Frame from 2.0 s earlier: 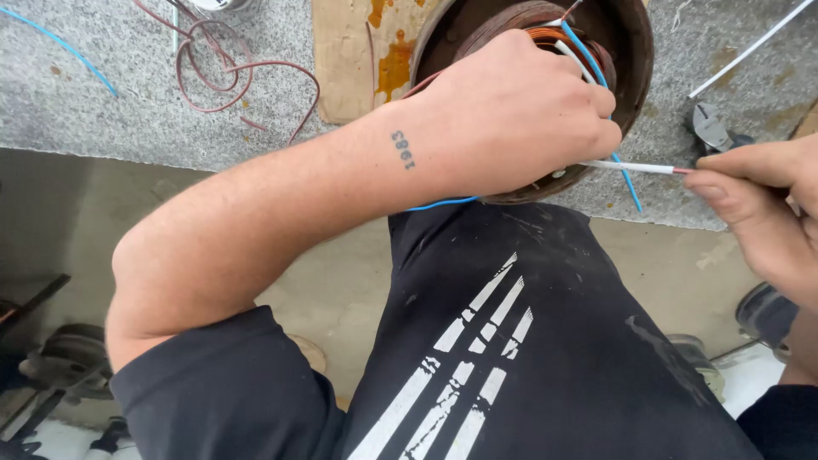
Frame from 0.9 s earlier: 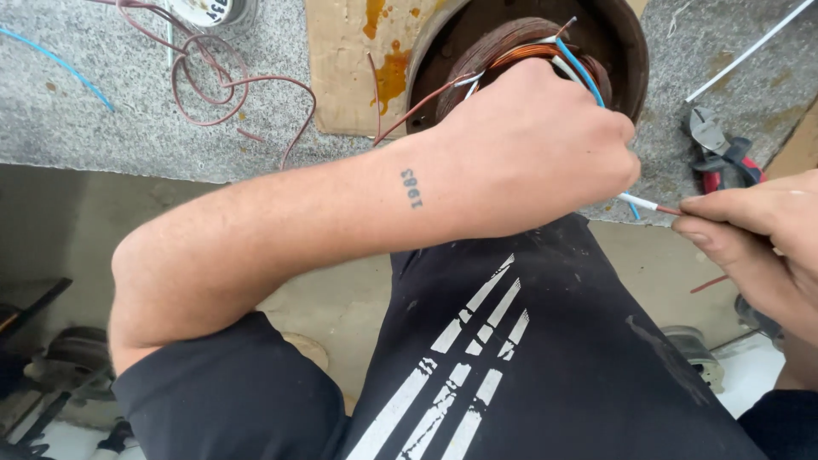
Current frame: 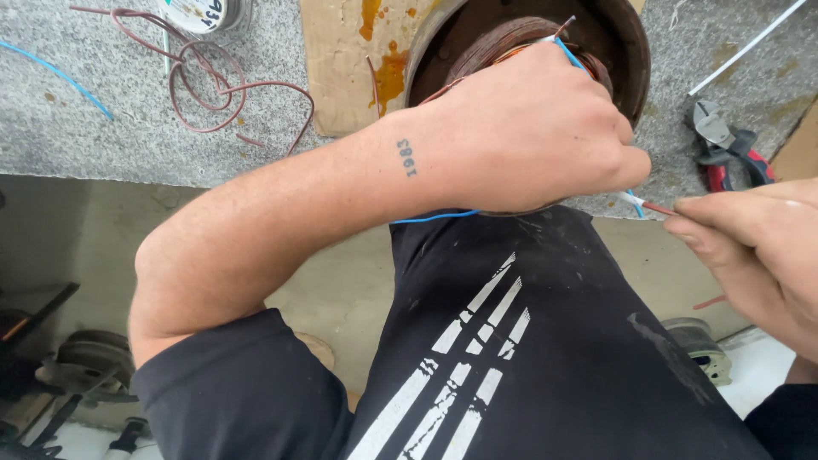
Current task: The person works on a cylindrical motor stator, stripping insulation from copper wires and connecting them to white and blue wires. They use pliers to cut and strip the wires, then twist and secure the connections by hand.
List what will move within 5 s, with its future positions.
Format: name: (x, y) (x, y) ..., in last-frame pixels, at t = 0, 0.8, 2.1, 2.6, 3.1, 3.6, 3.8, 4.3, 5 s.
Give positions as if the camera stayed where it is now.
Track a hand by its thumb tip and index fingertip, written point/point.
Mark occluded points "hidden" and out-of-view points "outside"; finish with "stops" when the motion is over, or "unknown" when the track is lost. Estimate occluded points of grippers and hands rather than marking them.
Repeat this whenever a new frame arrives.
brown lead wire with white sleeve: (635, 201) (620, 196) (614, 229) (608, 191) (632, 170) (636, 166) (637, 171) (582, 156) (572, 160)
left hand: (560, 151)/(572, 163) (568, 195)/(563, 200) (406, 133)/(417, 156) (609, 171)/(602, 172) (627, 139)/(592, 168) (645, 151)/(621, 160) (610, 170)/(616, 144) (564, 180)/(572, 143) (448, 178)/(465, 186)
right hand: (672, 238)/(688, 199) (667, 240)/(668, 197) (635, 253)/(651, 215) (652, 197)/(658, 196) (636, 184)/(640, 177) (631, 160)/(633, 175) (655, 177)/(670, 155) (620, 166)/(587, 154) (573, 164)/(582, 161)

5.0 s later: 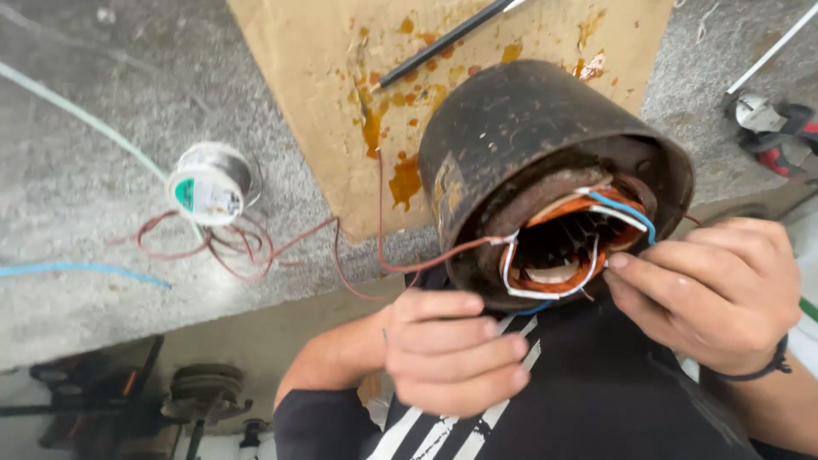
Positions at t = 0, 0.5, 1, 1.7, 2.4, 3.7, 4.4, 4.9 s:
brown lead wire with white sleeve: (608, 264) (634, 259) (635, 250) (649, 256) (647, 245) (651, 252) (654, 246) (655, 258)
left hand: (505, 375)/(521, 374) (403, 303)/(428, 310) (429, 303)/(456, 300) (656, 289)/(629, 298) (640, 270)/(623, 320) (657, 281)/(630, 310) (643, 267)/(637, 293) (669, 280)/(656, 280)
right hand: (611, 271)/(619, 263) (610, 281)/(623, 275) (616, 273)/(636, 263) (653, 237)/(658, 223) (645, 235)/(655, 230) (654, 233)/(652, 240) (652, 238)/(661, 233) (659, 245)/(660, 250)

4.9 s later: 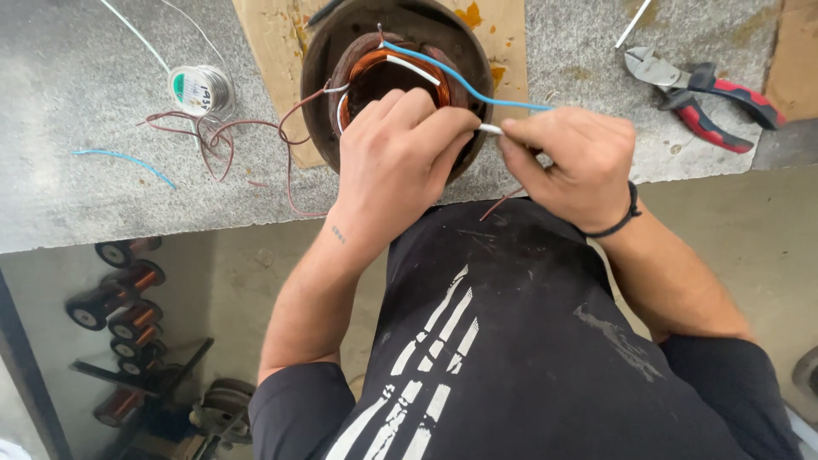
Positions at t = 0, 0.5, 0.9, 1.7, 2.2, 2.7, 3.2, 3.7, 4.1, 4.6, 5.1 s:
brown lead wire with white sleeve: (491, 129) (473, 167) (469, 158) (461, 152) (468, 157) (472, 151) (492, 156) (492, 156) (491, 153) (487, 140) (486, 126)
long tangled brown wire: (277, 125) (277, 125) (277, 125) (277, 125) (277, 125) (277, 125) (244, 125) (272, 132) (276, 128) (283, 129) (283, 129)
left hand: (471, 119)/(469, 128) (445, 138)/(453, 146) (416, 126)/(421, 124) (451, 135)/(436, 132) (449, 131)/(446, 140) (364, 187)/(366, 178) (283, 129)/(284, 126) (318, 254)/(321, 206) (326, 258)/(296, 220) (377, 195)/(384, 190) (450, 128)/(433, 134)
right hand: (505, 127)/(507, 132) (480, 179)/(488, 178) (483, 183)/(490, 175) (479, 166)/(488, 169) (479, 165)/(486, 166) (488, 164)/(494, 160) (545, 152)/(550, 136) (549, 149)/(553, 139) (528, 174)/(532, 166) (517, 143)/(526, 134) (499, 130)/(518, 130)

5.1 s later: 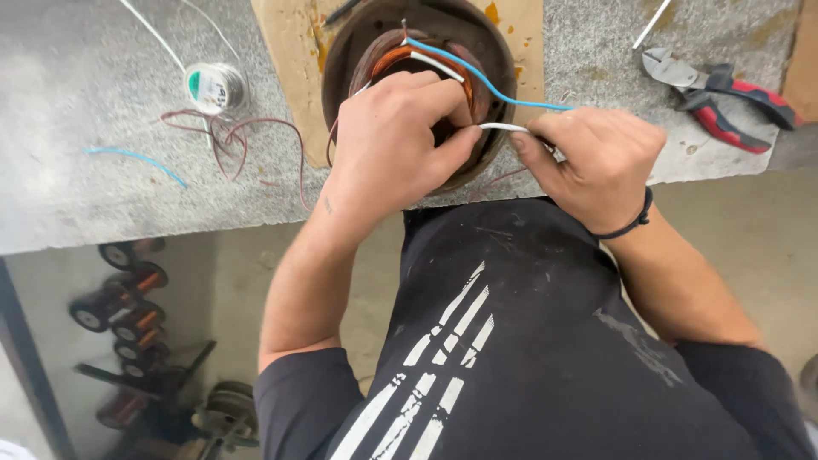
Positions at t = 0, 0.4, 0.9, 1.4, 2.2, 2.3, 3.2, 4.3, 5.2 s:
brown lead wire with white sleeve: (505, 126) (509, 123) (511, 123) (522, 142) (435, 146) (432, 153) (419, 153) (431, 150) (459, 122)
left hand: (470, 128)/(452, 134) (475, 117)/(452, 132) (485, 117)/(452, 135) (483, 123)/(477, 124) (414, 206)/(408, 150) (431, 181)/(416, 139) (444, 198)/(466, 191) (450, 198)/(480, 195) (440, 136)/(445, 132)
right hand: (518, 130)/(537, 131) (527, 126)/(532, 125) (535, 125)/(536, 123) (655, 185)/(629, 160) (479, 84)/(428, 105) (486, 86)/(428, 111) (477, 124)/(436, 137) (475, 97)/(442, 134) (492, 198)/(493, 192)

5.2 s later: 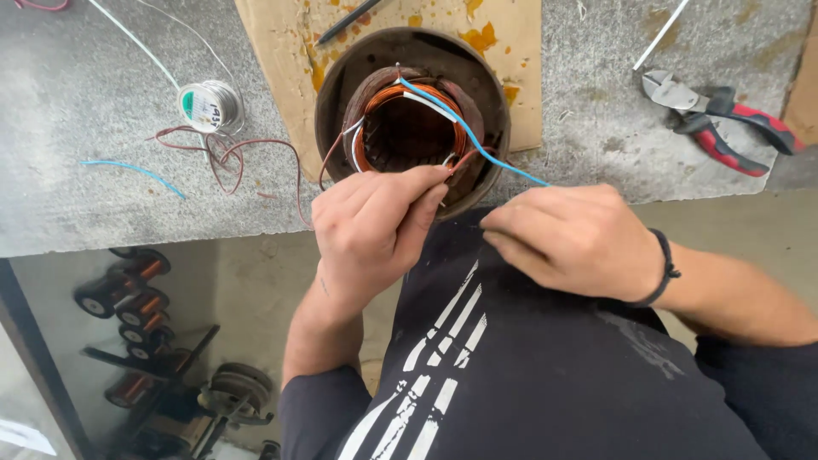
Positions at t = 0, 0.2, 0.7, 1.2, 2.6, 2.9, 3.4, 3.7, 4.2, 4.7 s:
brown lead wire with white sleeve: (458, 164) (481, 153) (508, 154) (486, 138) (498, 149) (486, 157) stops
left hand: (438, 182)/(443, 176) (458, 166)/(462, 164) (502, 153)/(495, 136) (456, 163)/(466, 163) (464, 148)/(454, 189) (459, 168)/(461, 166) (467, 149)/(437, 188) (468, 152)/(440, 190) (461, 161)/(452, 175) (463, 154)/(434, 190)
right hand: (490, 233)/(491, 225) (513, 182)/(532, 153) (506, 162)/(505, 157) (557, 190)/(567, 187) (501, 170)/(507, 149) (501, 158)/(525, 168) (510, 167)/(525, 172) (506, 159)/(514, 169) (505, 154)/(510, 161) (505, 151)/(523, 160)

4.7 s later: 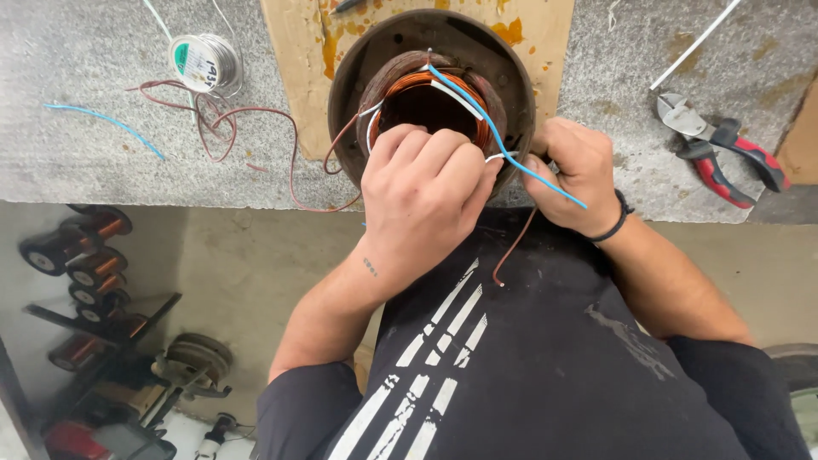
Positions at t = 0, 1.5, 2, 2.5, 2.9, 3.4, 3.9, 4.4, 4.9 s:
light blue lead wire: (500, 146) (500, 146) (500, 146) (500, 146) (505, 136) (513, 132) (509, 136) (513, 136) (447, 80)
left hand: (496, 150)/(457, 184) (501, 149)/(456, 185) (494, 152)/(449, 186) (493, 178)/(467, 178) (454, 86)/(454, 67) (471, 58)/(460, 66) (453, 67)/(454, 14) (418, 64)/(432, 30) (412, 49)/(420, 46)
right hand: (524, 152)/(539, 163) (526, 165)/(551, 176) (692, 262)/(658, 235) (677, 230)/(670, 185) (539, 175)/(540, 163) (567, 172)/(562, 155) (589, 161)/(580, 159) (582, 161)/(580, 154) (450, 82)/(484, 80)

